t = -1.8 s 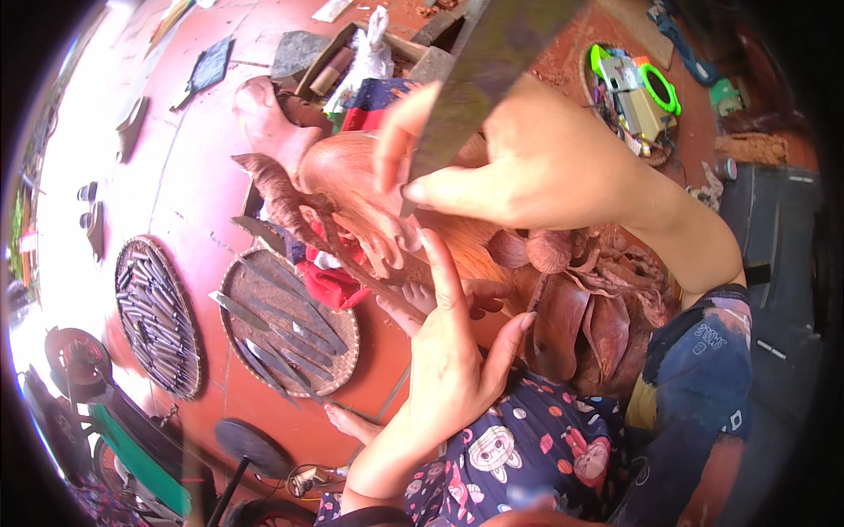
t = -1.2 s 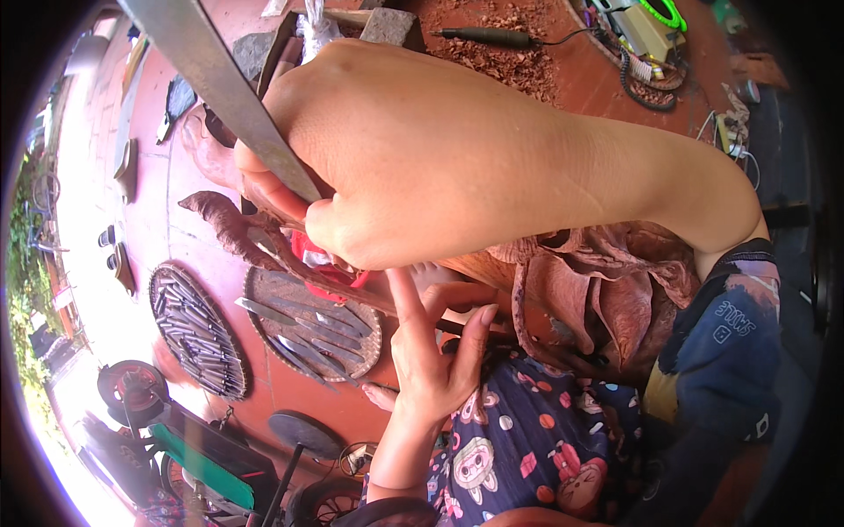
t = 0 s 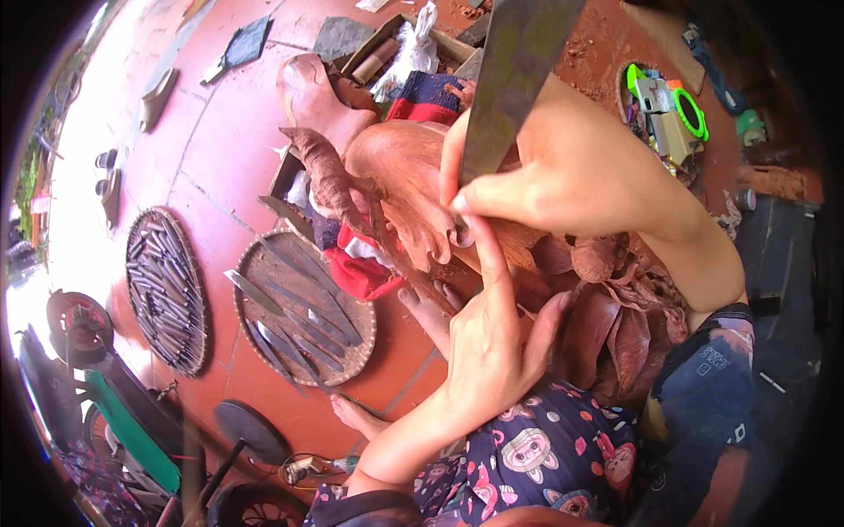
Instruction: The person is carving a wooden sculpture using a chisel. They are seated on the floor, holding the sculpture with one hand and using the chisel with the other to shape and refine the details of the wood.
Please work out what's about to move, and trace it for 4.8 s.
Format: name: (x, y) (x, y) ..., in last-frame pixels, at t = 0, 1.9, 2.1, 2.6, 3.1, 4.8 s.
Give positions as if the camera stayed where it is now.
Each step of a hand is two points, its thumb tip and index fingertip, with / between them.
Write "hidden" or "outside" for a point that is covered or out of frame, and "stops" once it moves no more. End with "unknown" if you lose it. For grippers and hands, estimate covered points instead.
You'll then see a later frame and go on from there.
long pointed dark steel blade: (508, 79) (477, 40) (470, 31) (474, 31) (676, 136) hidden
left hand: (545, 292)/(451, 208) (561, 298)/(463, 206) (567, 291)/(470, 194) (573, 290)/(471, 191) (504, 336)/(465, 270) (455, 359)/(454, 337)
right hand: (464, 178)/(456, 171) (475, 188)/(463, 174) (471, 178)/(463, 170) (478, 177)/(465, 174) (500, 180)/(501, 159) (554, 381)/(507, 350)

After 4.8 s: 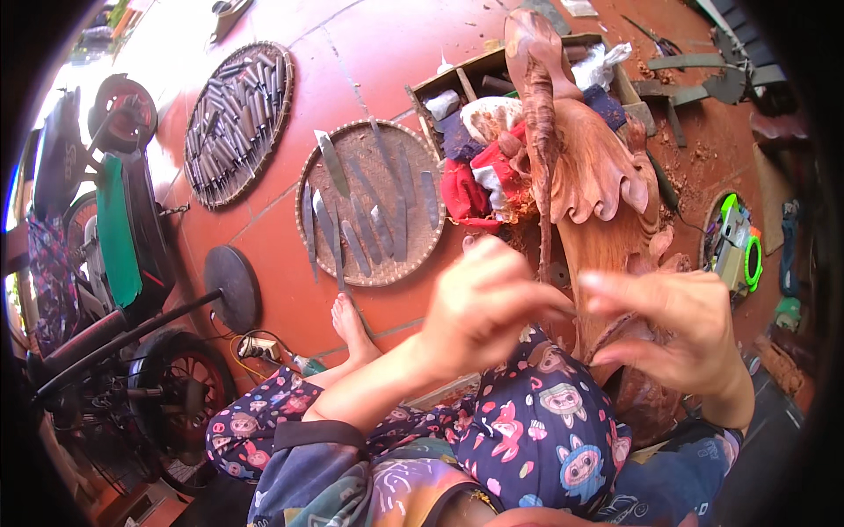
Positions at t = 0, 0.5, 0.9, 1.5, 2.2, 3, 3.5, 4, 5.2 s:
flat steel scraper with rounded ends: (335, 240) (333, 239) (333, 239) (407, 160) (682, 224) (605, 227) (625, 243) (632, 229) (635, 203)
left hand: (528, 298)/(544, 276) (361, 165)/(355, 172) (335, 241)/(330, 244) (411, 210)/(415, 206) (595, 214)/(576, 198) (537, 206)/(590, 192) (607, 252)/(628, 219) (620, 261)/(613, 215) (597, 247)/(615, 232)
right hand: (607, 348)/(601, 296) (607, 278)/(609, 256) (602, 280)/(607, 257) (618, 268)/(613, 162) (683, 231)/(672, 211) (652, 210)/(651, 204) (637, 232)/(637, 249) (646, 233)/(644, 254) (662, 232)/(655, 254)

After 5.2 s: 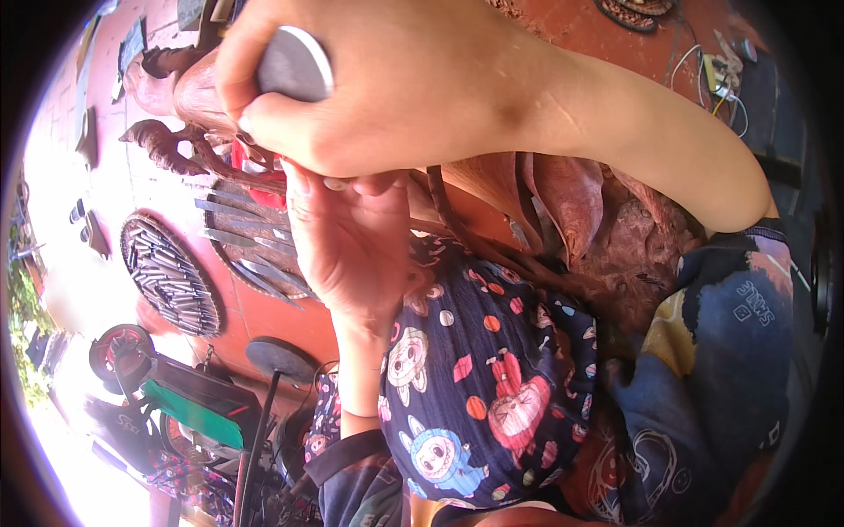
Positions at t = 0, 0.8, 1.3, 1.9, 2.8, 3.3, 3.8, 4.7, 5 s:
flat steel scraper with rounded ends: (287, 72) (310, 37) hidden outside (243, 2) outside outside (242, 13) (251, 17)
left hand: (278, 186)/(295, 131) (329, 183)/(349, 139) (433, 190)/(396, 134) (452, 170)/(303, 86) (443, 151)/(285, 75) (448, 146)/(293, 74) (450, 154)/(305, 71) (457, 154)/(304, 70) (452, 169)/(304, 75)
right hand: (275, 94)/(320, 108) (257, 115)/(265, 122) unknown

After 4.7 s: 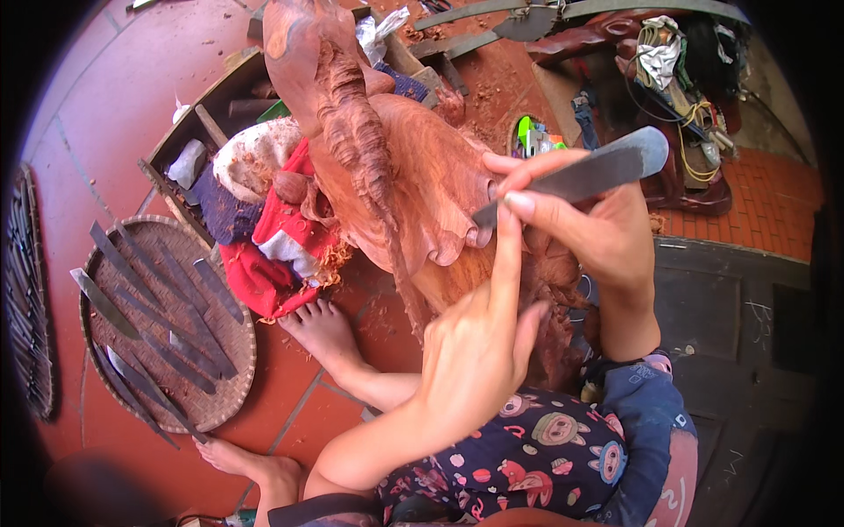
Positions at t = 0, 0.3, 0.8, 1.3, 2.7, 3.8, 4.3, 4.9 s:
flat steel scraper with rounded ends: (575, 178) (573, 184) (580, 176) (575, 165) (580, 170) (570, 162) (568, 154) (562, 143)
left hand: (530, 311)/(484, 209) (535, 319)/(492, 215) (536, 312)/(496, 208) (530, 313)/(492, 212) (534, 303)/(495, 204) (522, 297)/(488, 207) (519, 292)/(481, 197) (519, 282)/(479, 185)
right hand: (512, 202)/(505, 188) (513, 204)/(504, 193) (513, 203)/(505, 191) (510, 197)/(507, 185) (513, 199)/(502, 189) (496, 202)/(491, 190) (493, 200)/(487, 186) (493, 189)/(483, 173)

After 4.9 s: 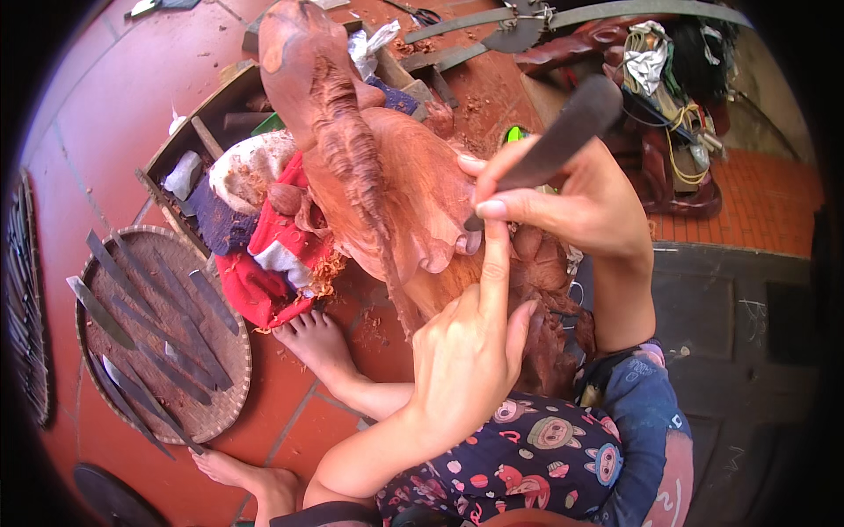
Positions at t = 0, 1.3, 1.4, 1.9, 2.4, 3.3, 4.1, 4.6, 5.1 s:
flat steel scraper with rounded ends: (547, 152) (515, 129) (520, 138) (572, 172) (563, 174) (574, 170) (561, 161) stops
left hand: (510, 289)/(468, 196) (510, 307)/(451, 219) (521, 305)/(466, 211) (540, 318)/(503, 232) (525, 315)/(485, 228) (519, 308)/(485, 214) (525, 317)/(485, 220) (526, 309)/(485, 213) (526, 308)/(486, 215)
right hand: (481, 199)/(471, 183) (473, 186)/(468, 177) (468, 191)/(463, 179) (500, 218)/(492, 204) (500, 211)/(494, 200) (500, 209)/(495, 199) (500, 201)/(494, 185) (498, 198)/(498, 185) (490, 196)/(491, 185)

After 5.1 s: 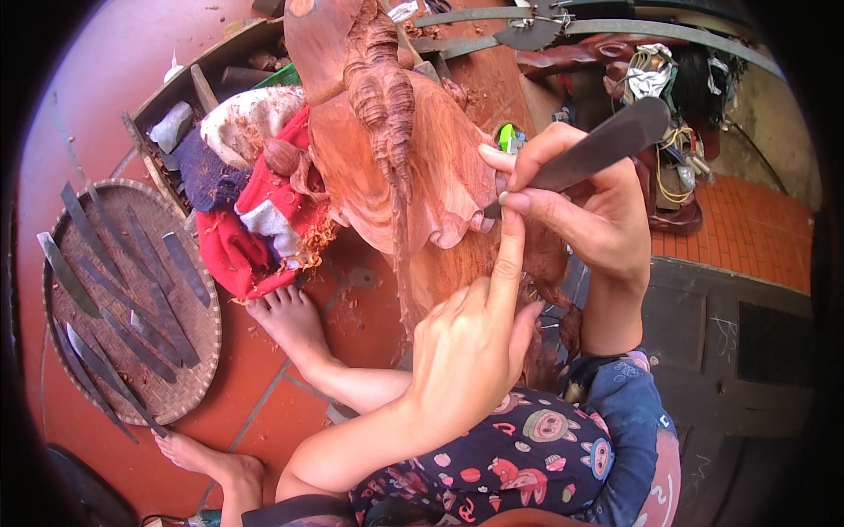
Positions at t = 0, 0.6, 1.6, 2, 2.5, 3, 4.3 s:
flat steel scraper with rounded ends: (583, 155) (577, 131) (585, 136) (564, 117) (608, 154) (562, 135) (564, 273)
left hand: (520, 298)/(493, 198) (513, 286)/(494, 191) (457, 335)/(467, 309) (455, 335)/(467, 307) (450, 335)/(463, 309) (434, 328)/(452, 308) (548, 376)/(504, 393)
right hand: (508, 176)/(510, 165) (513, 178)/(510, 161) (521, 157)/(521, 139) (495, 164)/(492, 150) (558, 179)/(542, 155) (532, 140)/(497, 116) (539, 265)/(569, 195)

